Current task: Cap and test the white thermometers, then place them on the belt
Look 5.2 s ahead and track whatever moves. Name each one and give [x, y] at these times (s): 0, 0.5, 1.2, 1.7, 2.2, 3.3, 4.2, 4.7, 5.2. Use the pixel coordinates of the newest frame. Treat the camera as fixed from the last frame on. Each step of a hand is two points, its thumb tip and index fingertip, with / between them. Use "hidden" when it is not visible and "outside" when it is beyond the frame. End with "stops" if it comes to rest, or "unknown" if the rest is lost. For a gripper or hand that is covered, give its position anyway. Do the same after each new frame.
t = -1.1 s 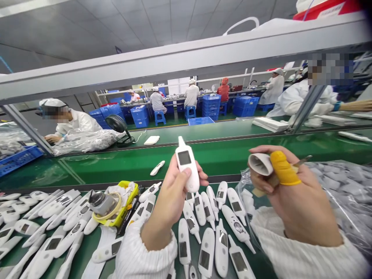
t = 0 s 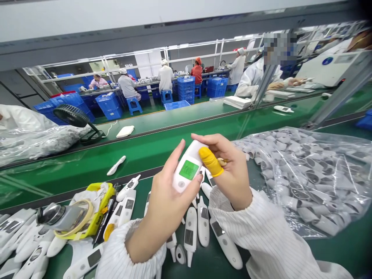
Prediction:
white digital thermometer: [188, 169] [188, 165] [173, 163] [175, 162] [178, 172] [187, 164] [173, 156] [159, 152] [144, 159]
white thermometer probe cap: [197, 149] [195, 145] [172, 137] [174, 137] [187, 146] [185, 142] [173, 137] [162, 148] [149, 153]
small metal pry tool: [223, 161] [223, 159] [186, 160] [187, 159] [186, 173] [208, 156] hidden hidden hidden
left hand: [200, 173]/[185, 145] [194, 169]/[182, 178] [170, 153]/[182, 153] [175, 156]/[178, 138] [181, 159]/[189, 145] [184, 172]/[180, 136] [178, 161]/[169, 133] [164, 153]/[160, 149] [154, 198]/[150, 194]
right hand: [196, 151]/[192, 140] [198, 149]/[197, 132] [193, 162]/[191, 169] [193, 160]/[194, 169] [188, 162]/[176, 162] [174, 169]/[190, 158] [247, 156]/[244, 153] [237, 161]/[231, 155] [237, 157]/[234, 153]

